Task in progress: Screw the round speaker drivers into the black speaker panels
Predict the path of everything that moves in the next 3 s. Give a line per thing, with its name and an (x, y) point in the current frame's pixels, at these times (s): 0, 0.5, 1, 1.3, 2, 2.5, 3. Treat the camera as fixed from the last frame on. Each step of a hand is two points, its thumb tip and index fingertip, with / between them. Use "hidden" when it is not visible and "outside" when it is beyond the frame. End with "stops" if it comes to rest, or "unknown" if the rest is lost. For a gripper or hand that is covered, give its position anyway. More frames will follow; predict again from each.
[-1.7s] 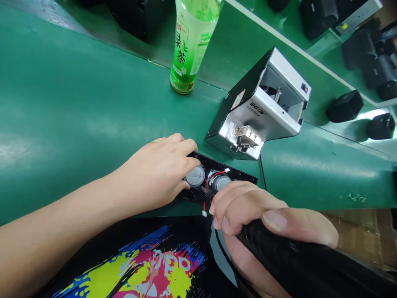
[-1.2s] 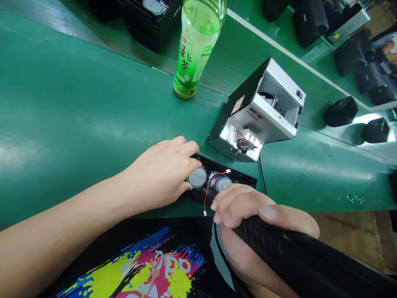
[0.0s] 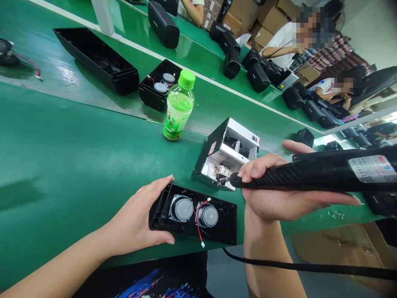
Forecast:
black electric screwdriver: (323, 172) (318, 180) (322, 207) (260, 202) (212, 189) (202, 193) (223, 185)
black speaker panel with two drivers: (195, 215) (194, 216) (195, 217) (191, 216) (182, 214) stops
right hand: outside/(283, 145) (388, 218)/(280, 150) outside/(309, 155) unknown

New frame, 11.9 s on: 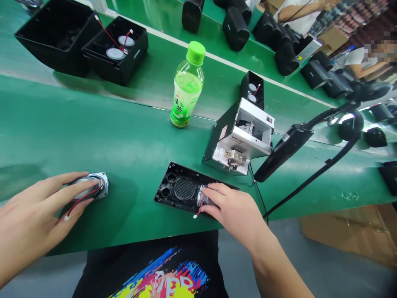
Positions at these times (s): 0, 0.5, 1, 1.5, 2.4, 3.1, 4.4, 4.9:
black speaker panel: (194, 192) (199, 196) (203, 196) (199, 195) stops
round speaker driver with red wire: (206, 197) (211, 198) (210, 198) (210, 197) (209, 196) (211, 196) (209, 197) (217, 198)
round speaker driver with red wire: hidden (191, 196) (195, 193) (189, 189) (190, 187) (188, 188) (187, 187) hidden
right hand: (202, 206)/(203, 193) (209, 207)/(206, 192) (210, 212)/(212, 199) (213, 211)/(211, 194) (212, 210)/(210, 192) (213, 208)/(212, 194) (213, 207)/(209, 193) (272, 172)/(304, 155)

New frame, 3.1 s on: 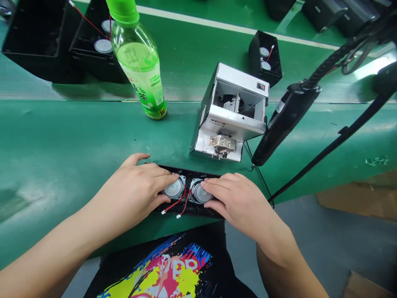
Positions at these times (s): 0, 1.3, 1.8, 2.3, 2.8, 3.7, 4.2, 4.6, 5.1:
black electric screwdriver: (283, 123) (283, 123) (283, 123) (333, 131) hidden hidden (374, 203) (357, 198) (322, 213)
black speaker panel: (187, 192) (185, 190) (184, 192) (177, 193) (183, 191) stops
left hand: (165, 192)/(176, 182) (168, 190)/(178, 178) (197, 199)/(201, 189) (193, 199)/(198, 186) (200, 202)/(204, 189) (200, 204)/(203, 191) (198, 201)/(201, 191) stops
right hand: (205, 203)/(202, 188) (205, 202)/(199, 187) (266, 155)/(308, 126) (314, 137)/(311, 123) unknown

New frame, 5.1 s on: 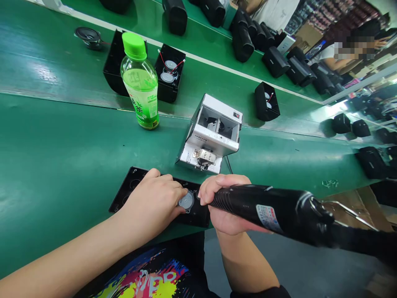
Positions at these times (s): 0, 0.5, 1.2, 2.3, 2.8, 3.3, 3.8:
black electric screwdriver: (261, 209) (370, 228) (330, 243) (262, 251) (211, 273) (214, 270) (219, 285)
left hand: (180, 209)/(182, 202) (181, 210)/(184, 199) (182, 210)/(184, 199) (182, 206)/(185, 197) (183, 208)/(181, 201) (184, 208)/(181, 201) (176, 201)/(176, 208)

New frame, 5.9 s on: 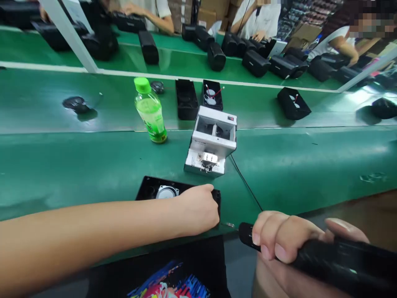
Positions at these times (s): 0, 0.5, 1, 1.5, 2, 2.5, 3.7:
black electric screwdriver: hidden outside hidden (327, 279) (328, 265) (325, 270) (271, 240)

